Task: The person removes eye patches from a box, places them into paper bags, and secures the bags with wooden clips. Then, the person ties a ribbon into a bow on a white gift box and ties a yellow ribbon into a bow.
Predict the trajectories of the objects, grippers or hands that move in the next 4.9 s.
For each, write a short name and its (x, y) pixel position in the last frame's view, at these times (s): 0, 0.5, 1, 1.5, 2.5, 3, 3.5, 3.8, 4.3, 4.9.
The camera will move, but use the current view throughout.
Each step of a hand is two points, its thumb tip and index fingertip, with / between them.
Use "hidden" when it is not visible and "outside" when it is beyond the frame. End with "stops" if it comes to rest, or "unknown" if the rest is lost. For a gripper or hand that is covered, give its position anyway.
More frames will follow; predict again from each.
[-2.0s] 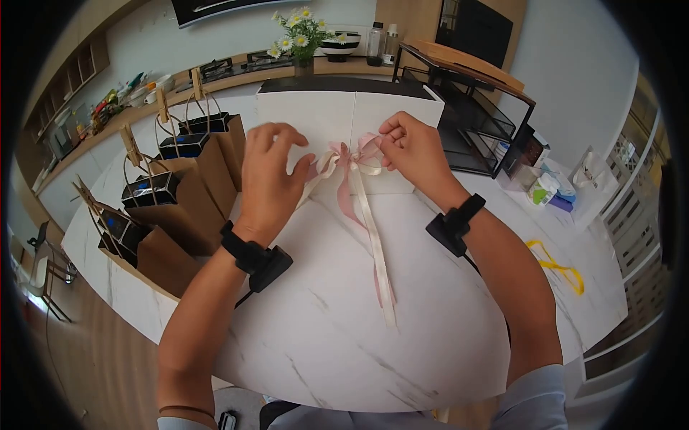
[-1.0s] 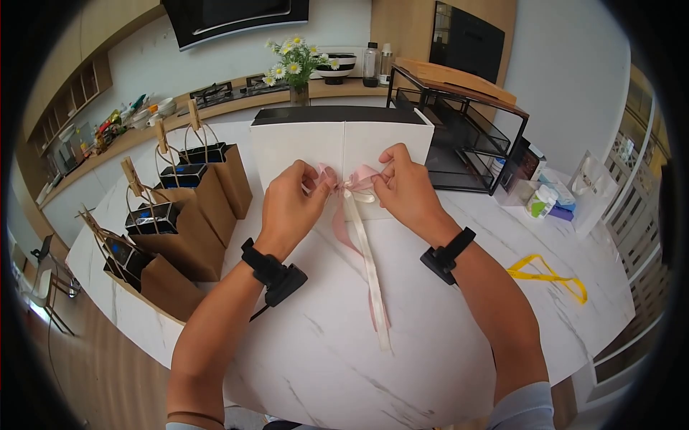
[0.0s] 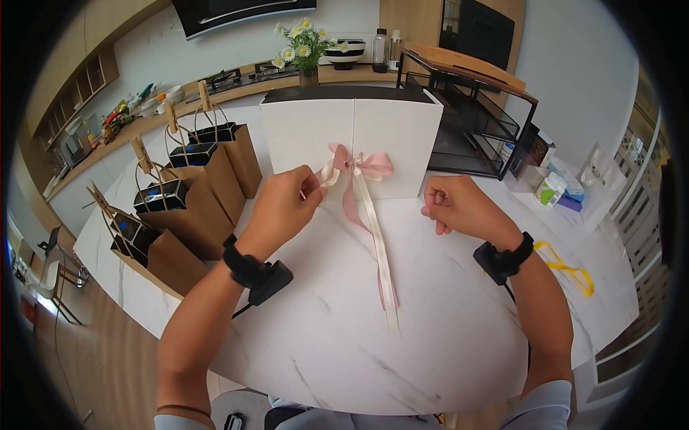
white gift box: (352, 145) (352, 145) (352, 145) (352, 145) (352, 145) (351, 147) (371, 212) (370, 251) (367, 244) (367, 244)
pink and cream ribbon bow: (354, 167) (353, 166) (358, 163) (358, 167) (352, 168) (352, 169) (352, 169) (352, 169) (367, 227) (369, 229)
left hand: (322, 190)/(310, 187) (329, 180)/(328, 163) (333, 193)/(346, 154) (350, 186)/(352, 150) (304, 182)/(295, 169) (293, 170)/(281, 157) (285, 223)/(270, 217) (284, 267)/(274, 259) (296, 303)/(306, 274) (279, 304)/(299, 272)
right hand: (426, 209)/(436, 211) (385, 164)/(390, 154) (379, 158)/(386, 154) (367, 157)/(368, 151) (388, 202)/(396, 206) (400, 164)/(419, 165) (446, 190)/(465, 215) (446, 217)/(467, 238) (429, 238)/(417, 219) (426, 241)/(413, 226)

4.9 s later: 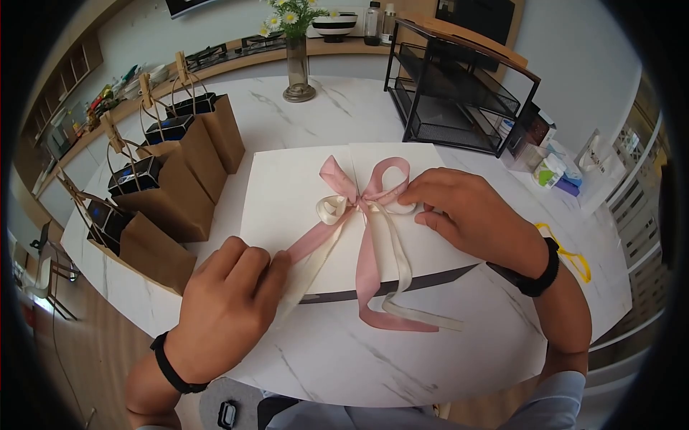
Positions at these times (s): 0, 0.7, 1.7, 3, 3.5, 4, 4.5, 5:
pink and cream ribbon bow: (360, 204) (359, 205) (359, 205) (360, 204) (365, 190) (365, 191) (364, 192) (372, 184)
left hand: (260, 291)/(281, 255) (268, 303)/(282, 279) (253, 304)/(261, 286) (266, 283)/(273, 254) (359, 260)/(385, 226) (380, 250)/(390, 214) (364, 255)/(397, 224) (342, 213)/(357, 190)
right hand: (425, 218)/(410, 201) (421, 219)/(413, 206) (419, 208)/(421, 201) (417, 176)/(425, 178) (368, 170)/(358, 155) (367, 162)/(371, 159) (362, 168)/(362, 163) (368, 129)/(362, 132)

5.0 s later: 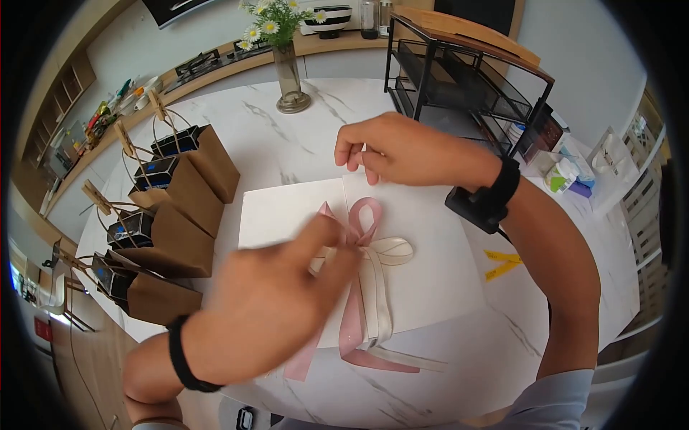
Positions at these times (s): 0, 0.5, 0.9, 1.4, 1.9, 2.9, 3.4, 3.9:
pink and cream ribbon bow: (361, 247) (353, 249) (347, 248) (350, 247) (356, 245) (352, 250) (353, 249) (325, 154)
left hand: (329, 279)/(344, 256) (322, 217)/(327, 204) (316, 218)/(331, 206) (310, 215)/(308, 208) (349, 320)/(369, 270) (319, 273)/(316, 234) (310, 286)/(313, 265) (237, 299)/(228, 256)
right hand: (360, 166)/(354, 168) (363, 182)/(366, 171) (357, 228)/(350, 225) (364, 215)/(358, 212) (383, 210)/(369, 190) (377, 188)/(385, 180) (410, 273)/(405, 258) (485, 235)/(481, 240)

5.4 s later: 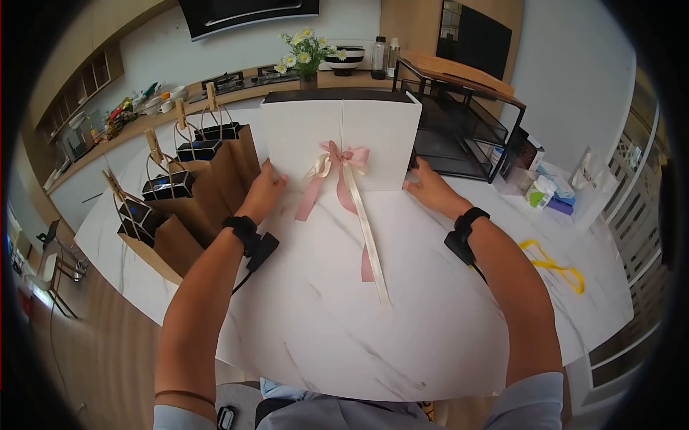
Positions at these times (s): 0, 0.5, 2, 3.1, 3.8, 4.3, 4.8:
yellow printed ribbon: (554, 267) (554, 267) (507, 256) (371, 265) (374, 243) (382, 253) (347, 258)
left hand: (285, 176)/(275, 162) (292, 157)/(277, 162) (362, 313)/(366, 301) (369, 263)/(369, 211) (319, 249)/(324, 253) (310, 263)/(314, 259) (320, 264)/(326, 252)
right hand: (404, 181)/(415, 161) (392, 160)/(407, 159) (517, 282)/(514, 251) (368, 265)/(366, 253) (422, 235)/(407, 221) (452, 240)/(450, 245) (363, 274)/(343, 230)

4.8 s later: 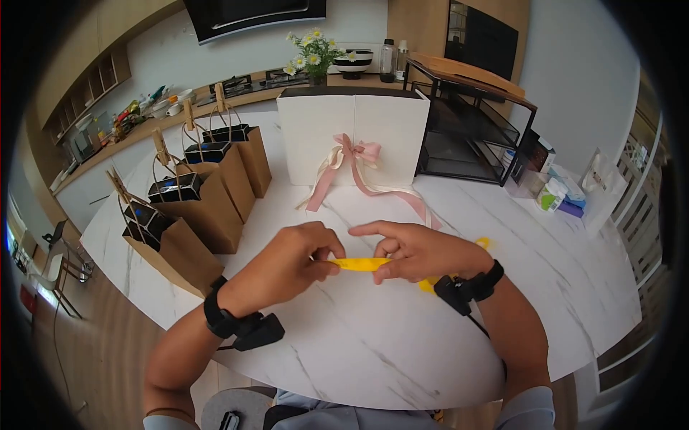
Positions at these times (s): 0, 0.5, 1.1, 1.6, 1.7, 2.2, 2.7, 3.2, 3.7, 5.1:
yellow printed ribbon: (361, 263) (377, 264) (386, 240) (368, 240) (371, 241) (384, 248) (388, 263) (392, 267) (392, 270) (357, 249)
left hand: (333, 269)/(340, 257) (357, 272)/(359, 265) (380, 246)/(385, 239) (338, 255)/(332, 255) (326, 259)/(320, 256) (290, 246)/(286, 260) (297, 256)/(291, 266) (291, 259)/(284, 271) (296, 258)/(293, 267) (251, 230)/(253, 240)
right hand: (377, 280)/(357, 234) (406, 239)/(393, 240) (399, 234)/(396, 234) (409, 235)/(415, 247) (421, 228)/(426, 245) (477, 245)/(478, 259) (479, 259)/(482, 262) (489, 271)/(503, 268) (493, 273)/(494, 267) (433, 249)/(413, 258)

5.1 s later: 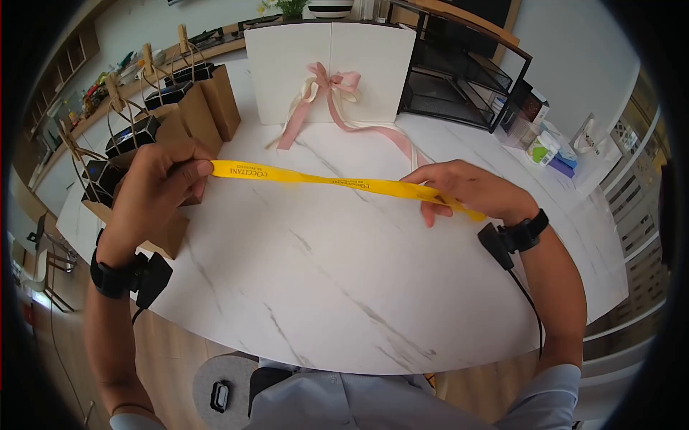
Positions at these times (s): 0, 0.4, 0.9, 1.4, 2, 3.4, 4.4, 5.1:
yellow printed ribbon: (334, 182) (335, 212) (339, 185) (361, 210) (333, 168) (357, 177) (344, 213) (387, 177)
left hand: (208, 167)/(211, 179) (269, 171)/(278, 173) (216, 163)/(218, 172) (245, 163)/(249, 169) (229, 138)/(232, 146) (231, 141)/(236, 149) (255, 135)/(263, 140) (240, 172)/(242, 179)
right hand: (425, 182)/(400, 196) (299, 177)/(273, 160) (409, 200)/(385, 199) (421, 208)/(401, 153) (359, 165)/(345, 156) (445, 181)/(443, 179) (294, 185)/(305, 190) (520, 185)/(521, 200)

